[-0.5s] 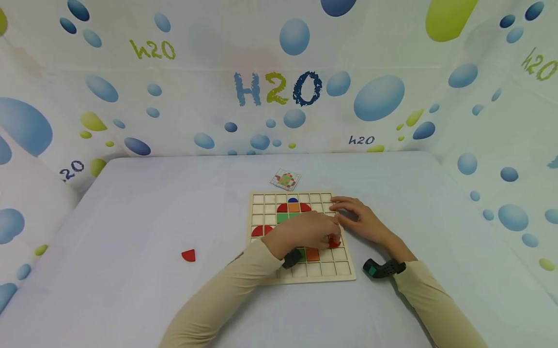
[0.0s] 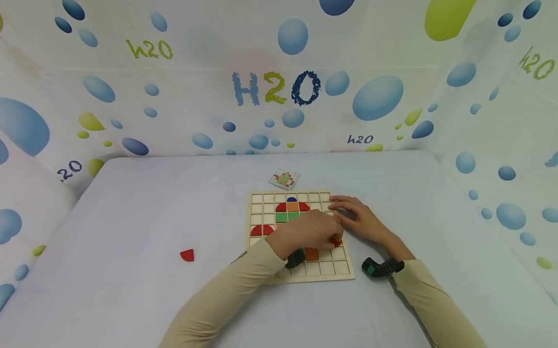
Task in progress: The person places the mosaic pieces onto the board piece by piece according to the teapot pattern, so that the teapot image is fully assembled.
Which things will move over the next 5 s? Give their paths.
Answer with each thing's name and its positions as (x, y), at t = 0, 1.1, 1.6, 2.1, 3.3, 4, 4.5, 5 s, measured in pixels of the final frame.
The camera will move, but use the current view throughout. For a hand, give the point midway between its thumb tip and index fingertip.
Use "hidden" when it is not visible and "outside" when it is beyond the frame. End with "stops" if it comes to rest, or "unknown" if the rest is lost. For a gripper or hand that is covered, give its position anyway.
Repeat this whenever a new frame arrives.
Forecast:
left hand: (328, 246) (325, 241) (306, 237) (290, 236) (239, 244) (210, 248) (194, 257) (189, 255)

